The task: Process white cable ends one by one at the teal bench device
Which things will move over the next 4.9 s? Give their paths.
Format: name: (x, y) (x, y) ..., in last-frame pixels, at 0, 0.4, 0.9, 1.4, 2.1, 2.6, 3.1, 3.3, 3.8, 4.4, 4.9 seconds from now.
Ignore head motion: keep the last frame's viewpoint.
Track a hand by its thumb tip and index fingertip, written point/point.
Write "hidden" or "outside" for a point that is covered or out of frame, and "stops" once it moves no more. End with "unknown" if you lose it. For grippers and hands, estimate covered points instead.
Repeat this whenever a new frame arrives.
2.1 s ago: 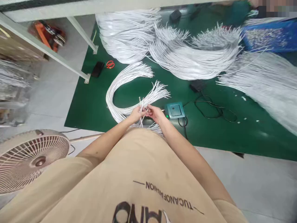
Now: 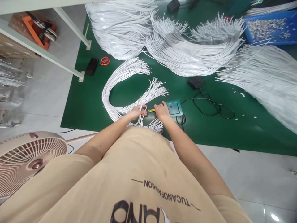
left hand: (146, 112)/(146, 107) (149, 113)/(148, 109) (151, 114)/(149, 110) (148, 112)/(146, 108) (142, 106)/(141, 109) (147, 114)/(140, 112) (149, 114)/(143, 113) (149, 115)/(143, 113) (148, 114)/(143, 111) (147, 114)/(147, 109) (150, 113)/(148, 108)
right hand: (158, 109)/(155, 109) (158, 109)/(155, 109) (159, 107)/(157, 105) (152, 109)/(152, 106) (141, 120)/(143, 124) (146, 114)/(145, 118) (147, 111)/(147, 111) (149, 108)/(146, 110) (147, 109)/(146, 111) (147, 112)/(147, 112) (159, 109)/(155, 110)

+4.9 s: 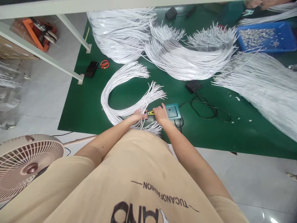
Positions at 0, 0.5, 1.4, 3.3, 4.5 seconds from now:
left hand: (148, 116)/(146, 111) (148, 117)/(147, 113) (144, 116)/(143, 113) (146, 116)/(143, 115) (146, 114)/(142, 116)
right hand: (157, 112)/(153, 112) (156, 112)/(153, 112) (141, 123)/(143, 122) (143, 109)/(144, 111) (145, 108)/(144, 111)

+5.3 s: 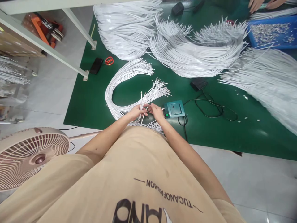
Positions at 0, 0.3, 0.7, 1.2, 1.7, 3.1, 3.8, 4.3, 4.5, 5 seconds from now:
left hand: (148, 111)/(149, 106) (148, 112)/(150, 107) (150, 112)/(150, 108) (151, 113)/(151, 109) (152, 114)/(151, 110) (145, 109)/(143, 106) (148, 111)/(143, 109) (148, 110)/(144, 109) (148, 110)/(144, 108) (148, 110)/(148, 106)
right hand: (151, 104)/(148, 109) (149, 108)/(148, 111) (160, 109)/(158, 109) (160, 110)/(158, 110) (161, 107)/(160, 103) (142, 118)/(143, 121) (148, 106)/(148, 108) (148, 103)/(148, 106) (148, 103)/(148, 107) (149, 108)/(148, 108)

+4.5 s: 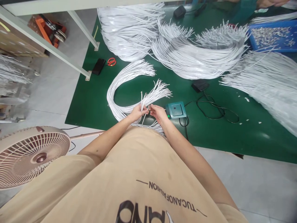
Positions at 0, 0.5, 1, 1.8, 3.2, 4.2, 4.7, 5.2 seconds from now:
handful of white cables: (142, 112) (143, 113) (145, 114) (147, 115) (143, 113) (140, 112) stops
left hand: (149, 111)/(145, 109) (149, 111)/(150, 107) (152, 114)/(151, 110) (154, 116)/(153, 112) (150, 111)/(149, 113) (150, 110)/(144, 108) stops
right hand: (150, 104)/(150, 107) (150, 109)/(149, 109) (161, 111)/(158, 110) (159, 111)/(156, 112) (150, 103)/(150, 104) (148, 104)/(149, 106) (150, 100)/(147, 103) (149, 102)/(148, 105)

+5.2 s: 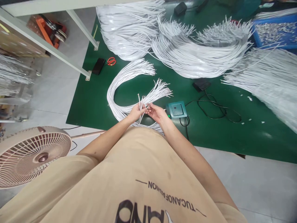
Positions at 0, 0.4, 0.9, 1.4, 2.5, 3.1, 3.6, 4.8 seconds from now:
left hand: (149, 108)/(144, 107) (150, 110)/(151, 105) (150, 112)/(150, 107) (153, 114)/(151, 109) (151, 111)/(149, 109) (150, 110)/(150, 113) (149, 108)/(146, 104) (149, 108)/(147, 100)
right hand: (149, 102)/(148, 105) (148, 104)/(148, 107) (154, 109)/(153, 107) (161, 110)/(159, 110) (149, 115)/(148, 114) (148, 104)/(148, 104) stops

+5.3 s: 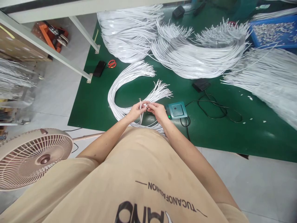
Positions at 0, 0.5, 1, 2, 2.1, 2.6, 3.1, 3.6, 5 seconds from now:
handful of white cables: (141, 111) (141, 111) (141, 112) (144, 115) (145, 115) (148, 116) (148, 116) (143, 114) (142, 112)
left hand: (148, 109)/(149, 103) (147, 109)/(148, 103) (149, 110)/(149, 104) (151, 114)/(151, 109) (153, 115)/(151, 110) (154, 116)/(152, 111) (154, 116)/(152, 112) (150, 114)/(149, 111) (150, 111)/(147, 107)
right hand: (147, 104)/(148, 105) (148, 108)/(149, 109) (149, 107)/(147, 109) (160, 112)/(159, 112) (161, 112)/(159, 112) (161, 110)/(159, 111) (166, 107)/(168, 101) (146, 123)/(146, 125) (149, 103)/(151, 105)

